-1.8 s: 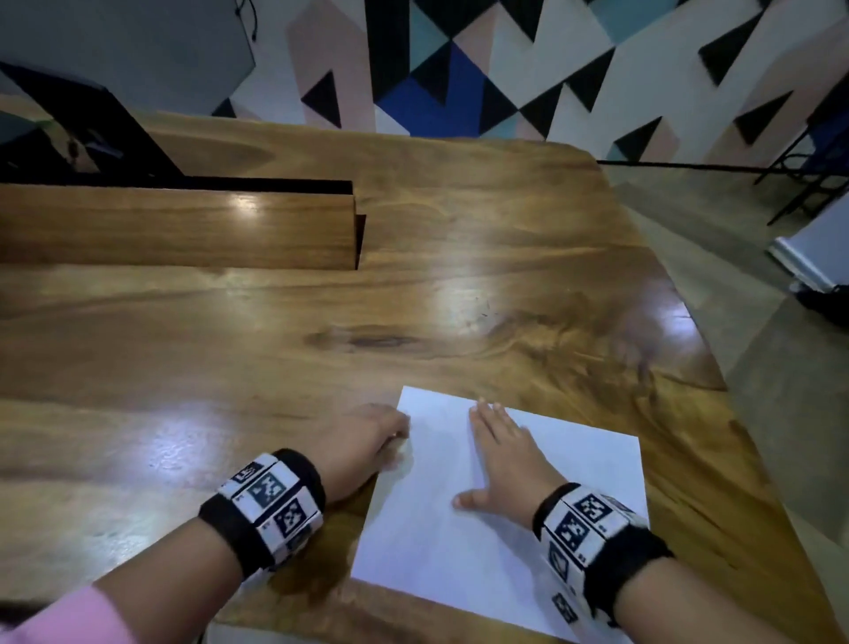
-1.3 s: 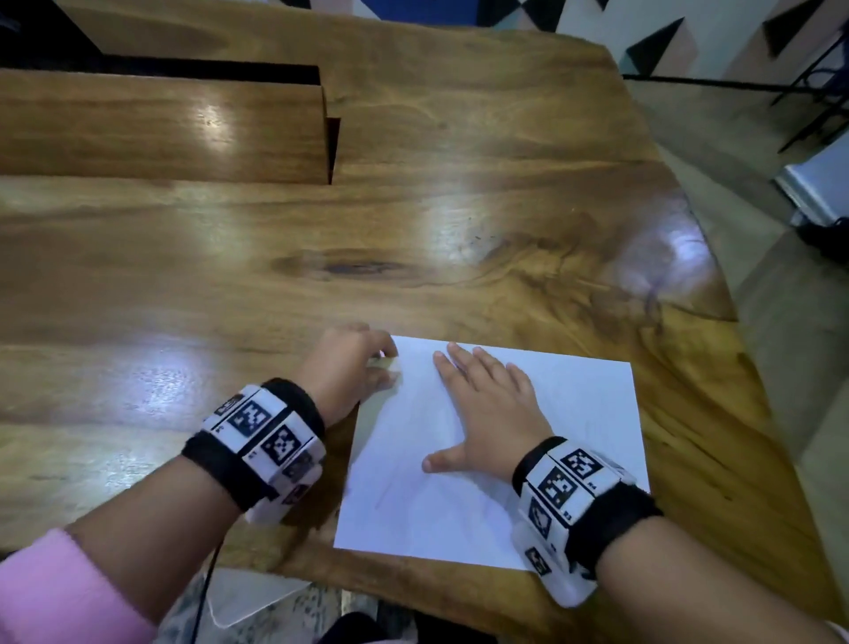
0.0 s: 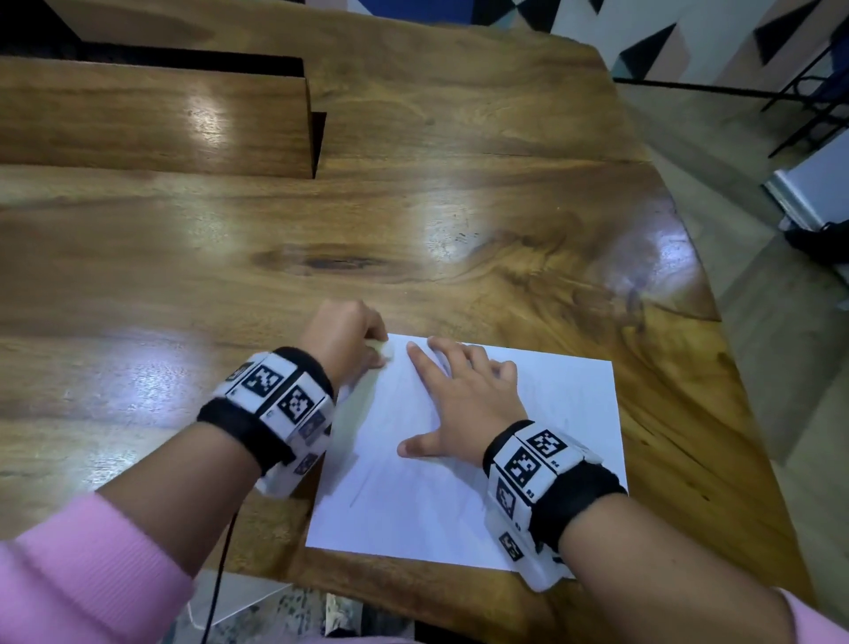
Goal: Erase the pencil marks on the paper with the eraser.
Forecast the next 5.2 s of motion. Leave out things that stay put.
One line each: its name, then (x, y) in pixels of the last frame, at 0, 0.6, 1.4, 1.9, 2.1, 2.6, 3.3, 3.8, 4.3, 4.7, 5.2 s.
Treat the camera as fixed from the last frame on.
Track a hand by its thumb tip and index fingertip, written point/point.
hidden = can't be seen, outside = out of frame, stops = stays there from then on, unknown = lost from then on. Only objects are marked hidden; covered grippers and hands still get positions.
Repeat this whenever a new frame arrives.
small white eraser: (381, 351) (376, 389) (377, 355) (388, 363) (385, 368) (394, 346) (404, 369) (398, 399) (400, 366) (400, 395) (390, 405)
left hand: (389, 362)/(384, 341) (382, 387)/(380, 369) (383, 358)/(381, 341) (391, 369)/(386, 353) (384, 376)/(382, 356) (401, 353)/(397, 338) (409, 370)/(405, 363) (403, 395)/(401, 388) (405, 369)/(398, 362) (404, 393)/(396, 386) (394, 400)/(391, 392)

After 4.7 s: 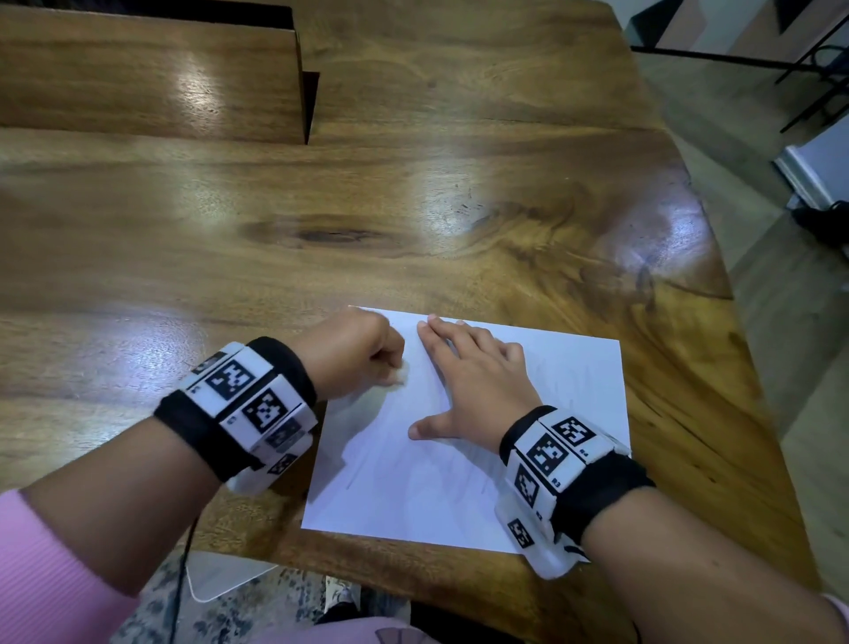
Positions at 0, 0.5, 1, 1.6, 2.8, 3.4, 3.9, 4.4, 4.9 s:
small white eraser: (398, 374) (387, 384) (378, 418) (398, 341) (379, 378) (381, 406) (400, 365) (385, 434) (389, 429)
left hand: (402, 373)/(394, 365) (392, 380)/(388, 371) (385, 415)/(379, 409) (401, 343)/(396, 334) (378, 380)/(376, 372) (381, 405)/(379, 401) (401, 367)/(401, 354) (385, 431)/(385, 427) (388, 427)/(387, 423)
right hand: (402, 428)/(418, 314) (402, 427)/(419, 313) (403, 435)/(423, 321) (405, 443)/(423, 319) (404, 454)/(413, 326) stops

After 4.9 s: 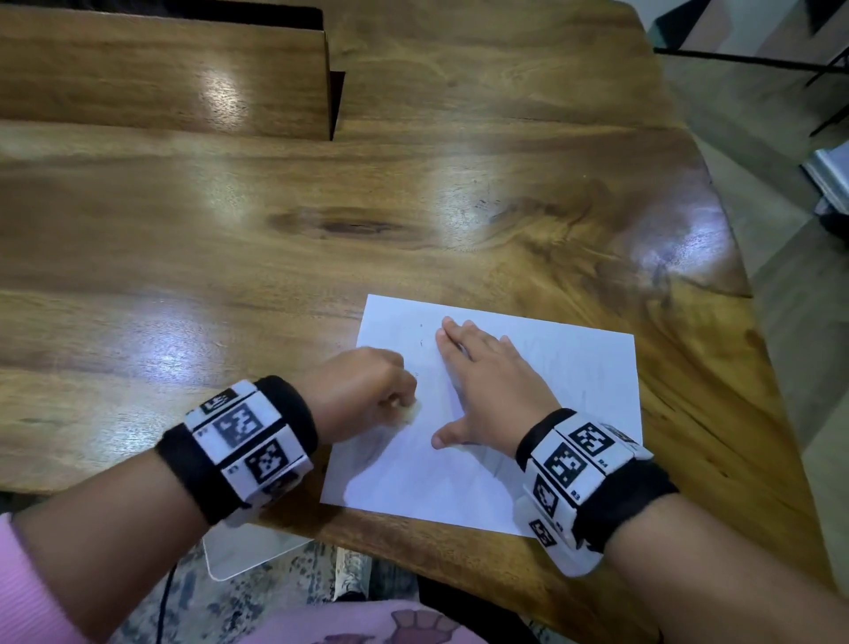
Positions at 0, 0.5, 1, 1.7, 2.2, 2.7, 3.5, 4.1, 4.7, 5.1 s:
small white eraser: (405, 412) (391, 366) (384, 394) (378, 388) (374, 423) (364, 448) (392, 347) (390, 325) (390, 367) (389, 375)
left hand: (404, 409)/(402, 407) (392, 368)/(391, 365) (380, 393)/(380, 395) (378, 391)/(377, 386) (376, 419)/(371, 422) (371, 441)/(364, 445) (394, 335)/(396, 331) (396, 321)/(391, 314) (394, 364)/(394, 361) (392, 375)/(392, 373)
right hand: (424, 437)/(437, 319) (420, 445)/(431, 322) (420, 445)/(429, 324) (420, 444)/(431, 323) (419, 444)/(430, 323) (420, 444)/(431, 322) (421, 445)/(423, 321) (428, 446)/(409, 314) stops

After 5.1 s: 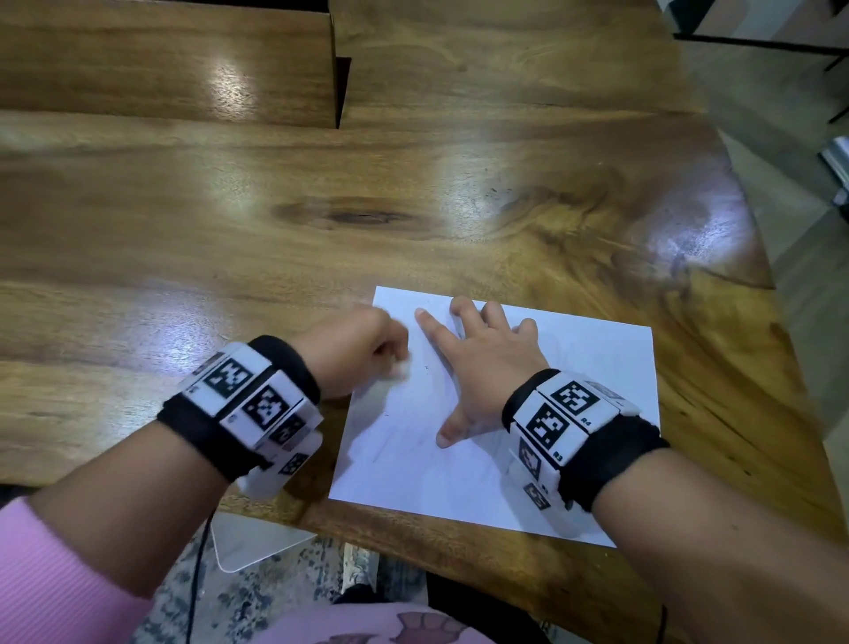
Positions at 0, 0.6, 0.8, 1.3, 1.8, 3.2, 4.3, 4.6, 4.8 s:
small white eraser: (398, 368) (390, 427) (391, 383) (379, 422) (373, 421) (383, 456) (400, 433) (414, 411) (403, 454)
left hand: (401, 368)/(402, 366) (392, 422)/(392, 424) (392, 382)/(395, 374) (383, 425)/(369, 428) (378, 427)/(361, 430) (382, 459)/(374, 461) (408, 430)/(400, 426) (416, 409)/(414, 413) (395, 458)/(396, 463)
right hand: (439, 444)/(419, 307) (438, 443)/(420, 307) (435, 441)/(423, 309) (432, 439)/(428, 312) (432, 438)/(428, 311) (432, 437)/(430, 312) (430, 437)/(436, 307) (463, 422)/(479, 299) (461, 421)/(477, 300)

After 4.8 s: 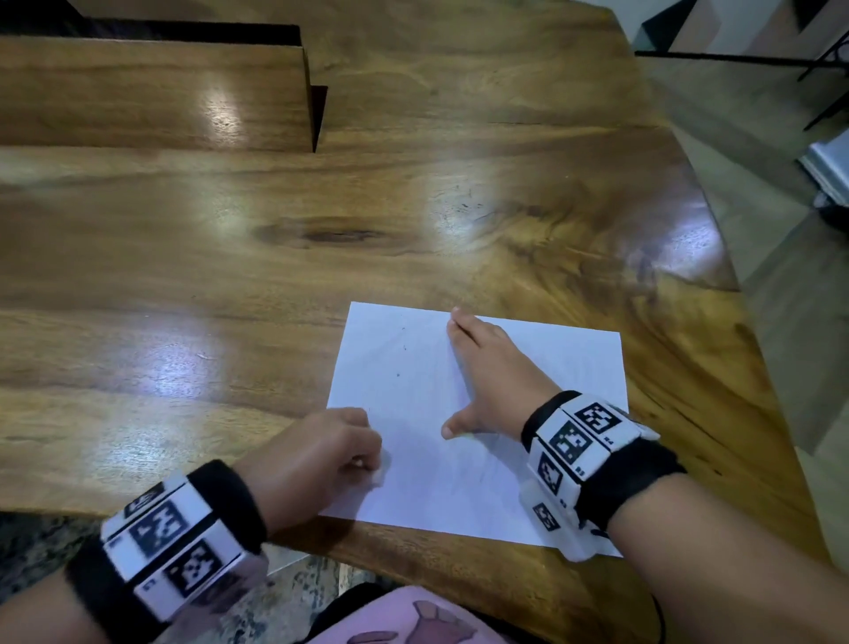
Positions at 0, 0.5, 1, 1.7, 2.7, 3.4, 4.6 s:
small white eraser: (377, 466) (431, 336) (423, 366) (416, 383) (439, 393) (442, 358) (419, 384)
left hand: (368, 471)/(369, 475) (430, 336)/(426, 330) (417, 362)/(419, 358) (415, 379)/(411, 379) (433, 387)/(433, 391) (434, 352)/(434, 352) (414, 382)/(407, 382)
right hand: (435, 432)/(449, 312) (443, 424)/(446, 318) (442, 422)/(444, 315) (444, 422)/(445, 317) (459, 421)/(452, 323) stops

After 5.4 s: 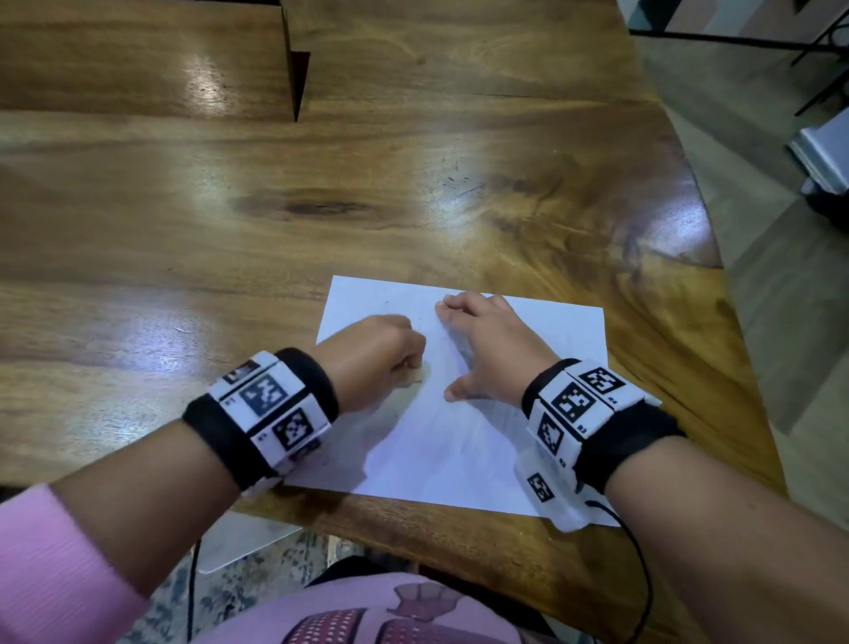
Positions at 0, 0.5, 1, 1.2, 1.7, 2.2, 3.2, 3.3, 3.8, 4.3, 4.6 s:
small white eraser: (417, 373) (395, 428) (367, 458) (384, 427) (398, 452) (407, 403) (376, 455) (373, 395) (396, 446) (409, 443) (405, 469)
left hand: (411, 367)/(405, 368) (378, 424)/(375, 435) (357, 449)/(350, 456) (374, 428)/(366, 440) (381, 452)/(377, 461) (400, 400)/(398, 404) (367, 451)/(361, 457) (365, 403)/(365, 408) (387, 451)/(382, 456) (397, 433)/(397, 442) (386, 467)/(378, 481)

